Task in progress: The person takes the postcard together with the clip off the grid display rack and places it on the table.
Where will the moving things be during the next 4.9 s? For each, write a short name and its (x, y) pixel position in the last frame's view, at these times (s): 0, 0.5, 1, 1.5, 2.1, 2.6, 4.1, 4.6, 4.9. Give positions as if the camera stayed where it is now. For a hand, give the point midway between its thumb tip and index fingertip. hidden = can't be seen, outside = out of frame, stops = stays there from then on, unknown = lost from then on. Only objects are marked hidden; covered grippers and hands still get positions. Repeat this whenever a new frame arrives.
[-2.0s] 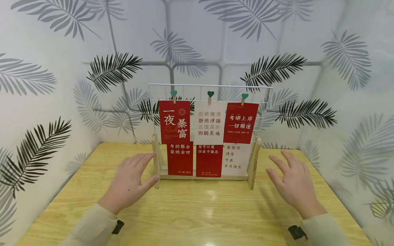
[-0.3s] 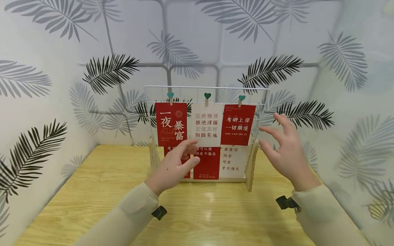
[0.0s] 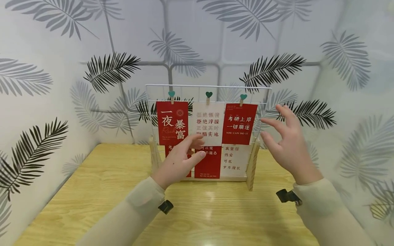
left hand: (205, 143) (210, 139) (216, 134) (221, 129) (224, 126) stops
right hand: (258, 126) (255, 115) (250, 107) (243, 100) stops

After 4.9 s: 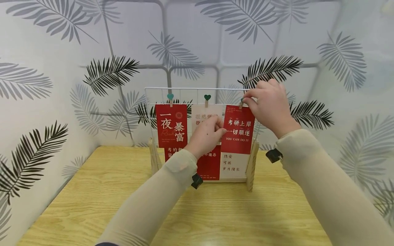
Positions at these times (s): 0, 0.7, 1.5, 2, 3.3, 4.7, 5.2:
red postcard reading YOU CAN DO IT: (238, 129) (236, 130) (230, 135) (229, 138) (228, 156) (228, 171) (230, 178)
teal heart clip: (242, 103) (245, 102) (244, 106) (247, 110) (261, 130) (265, 148) (267, 157)
left hand: (223, 129) (221, 130) (216, 134) (215, 138) (213, 155) (214, 168) (216, 173)
right hand: (241, 100) (245, 101) (244, 106) (247, 109) (259, 128) (263, 147) (264, 154)

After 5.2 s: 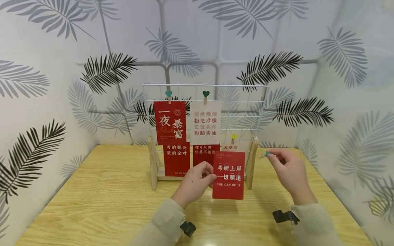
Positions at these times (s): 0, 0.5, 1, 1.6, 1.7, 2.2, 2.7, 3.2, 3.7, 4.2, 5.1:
red postcard reading YOU CAN DO IT: (229, 176) (230, 179) (232, 184) (233, 190) (234, 190) (234, 192) (233, 193) (233, 196) (233, 197) stops
teal heart clip: (266, 155) (266, 157) (265, 159) (266, 162) (266, 163) (265, 167) (265, 168) (264, 172) (264, 174) (263, 178) (262, 183)
left hand: (215, 171) (216, 175) (218, 179) (220, 183) (221, 183) (221, 185) (221, 186) (221, 189) (221, 190) (221, 190) (222, 193)
right hand: (263, 151) (263, 154) (262, 156) (264, 158) (264, 158) (262, 161) (263, 163) (261, 166) (261, 169) (260, 172) (261, 176)

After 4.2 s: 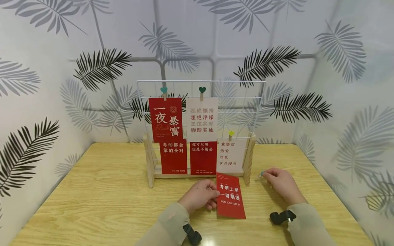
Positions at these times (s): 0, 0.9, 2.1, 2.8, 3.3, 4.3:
left hand: (218, 187) (219, 190) (221, 185) (222, 176) (220, 174) (216, 167)
right hand: (258, 169) (259, 172) (258, 168) (258, 159) (251, 155) (240, 152)

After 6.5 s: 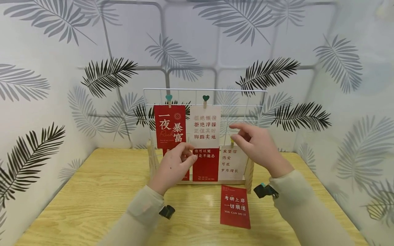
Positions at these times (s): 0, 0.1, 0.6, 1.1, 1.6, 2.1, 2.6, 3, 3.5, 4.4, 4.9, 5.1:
left hand: (197, 150) (197, 150) (196, 144) (196, 140) (195, 135) (195, 132) (195, 131) (196, 128) (195, 125) stops
right hand: (228, 131) (228, 130) (225, 123) (218, 118) (212, 111) (209, 103) stops

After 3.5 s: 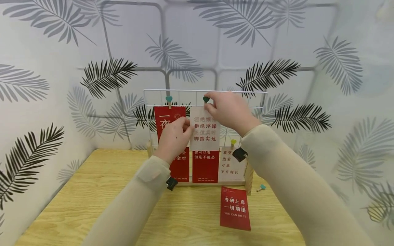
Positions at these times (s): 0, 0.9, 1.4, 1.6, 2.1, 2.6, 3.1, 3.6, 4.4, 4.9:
white postcard with four rows of red characters: (205, 128) (204, 130) (203, 130) (204, 130) (204, 130) (203, 131) (202, 131) (202, 131) (201, 134) (201, 140)
dark green heart clip: (206, 101) (205, 103) (205, 104) (206, 104) (205, 105) (205, 106) (206, 104) (209, 104) (215, 107) (221, 109)
left hand: (195, 126) (194, 125) (193, 126) (195, 126) (194, 126) (193, 126) (192, 127) (192, 127) (191, 131) (191, 134)
right hand: (205, 102) (205, 103) (204, 104) (206, 105) (205, 106) (205, 107) (207, 104) (209, 103) (216, 105) (221, 108)

